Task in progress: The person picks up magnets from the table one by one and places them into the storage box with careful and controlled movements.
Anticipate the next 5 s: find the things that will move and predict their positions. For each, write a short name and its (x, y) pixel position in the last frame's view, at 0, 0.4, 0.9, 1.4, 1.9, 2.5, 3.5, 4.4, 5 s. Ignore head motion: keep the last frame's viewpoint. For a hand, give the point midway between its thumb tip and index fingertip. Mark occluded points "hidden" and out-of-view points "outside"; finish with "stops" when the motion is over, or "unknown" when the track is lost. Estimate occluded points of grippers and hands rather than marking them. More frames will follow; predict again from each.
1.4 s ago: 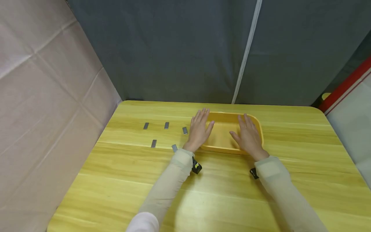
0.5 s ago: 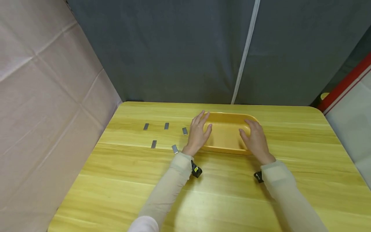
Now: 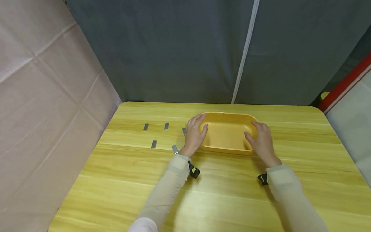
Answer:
left hand: (207, 119) (203, 121) (199, 124) (195, 128) (191, 132) (184, 138) (174, 147) stops
right hand: (250, 128) (255, 131) (259, 135) (260, 137) (261, 138) stops

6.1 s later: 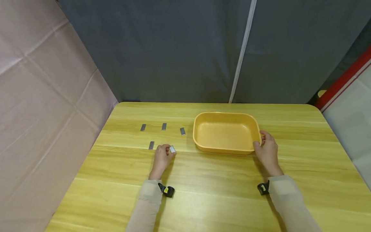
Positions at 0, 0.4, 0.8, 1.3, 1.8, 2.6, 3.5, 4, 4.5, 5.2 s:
small gray rectangular magnet: (172, 149) (172, 149) (171, 149) (171, 149) (169, 149) (171, 149) (176, 148) (181, 146) (183, 141) (189, 134)
left hand: (172, 151) (172, 151) (171, 151) (171, 151) (170, 151) (172, 151) (175, 148) (179, 145) (181, 140) (188, 133)

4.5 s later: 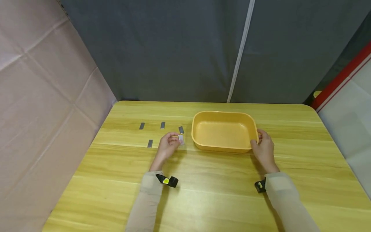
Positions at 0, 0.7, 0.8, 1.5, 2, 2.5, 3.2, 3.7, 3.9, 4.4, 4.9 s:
small gray rectangular magnet: (181, 139) (188, 132) (190, 131) (205, 130) (215, 130) (220, 128) (226, 129) (228, 130) (229, 130) (230, 130) (234, 134)
left hand: (180, 138) (186, 131) (188, 130) (204, 128) (215, 128) (221, 126) (226, 126) (228, 128) (228, 128) (231, 129) (234, 132)

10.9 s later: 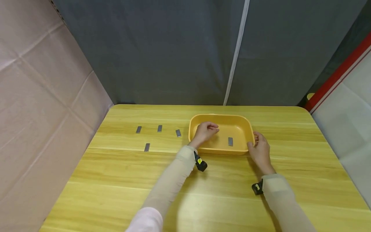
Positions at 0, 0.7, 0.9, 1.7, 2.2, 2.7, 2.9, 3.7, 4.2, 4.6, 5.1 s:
left hand: (219, 129) (210, 126) (207, 125) (188, 126) (182, 130) (180, 134) stops

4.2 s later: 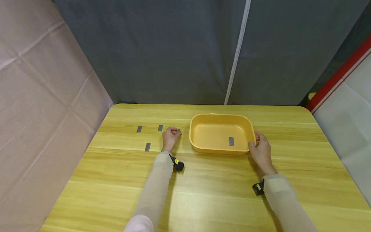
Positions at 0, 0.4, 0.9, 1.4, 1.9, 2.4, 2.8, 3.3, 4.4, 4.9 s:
small gray rectangular magnet: (179, 132) (179, 132) (179, 132) (180, 132) (181, 133) (181, 133) (180, 133) (182, 132) (182, 127) (187, 123)
left hand: (178, 132) (179, 132) (179, 132) (179, 134) (180, 135) (180, 135) (180, 135) (179, 135) (181, 130) (186, 127)

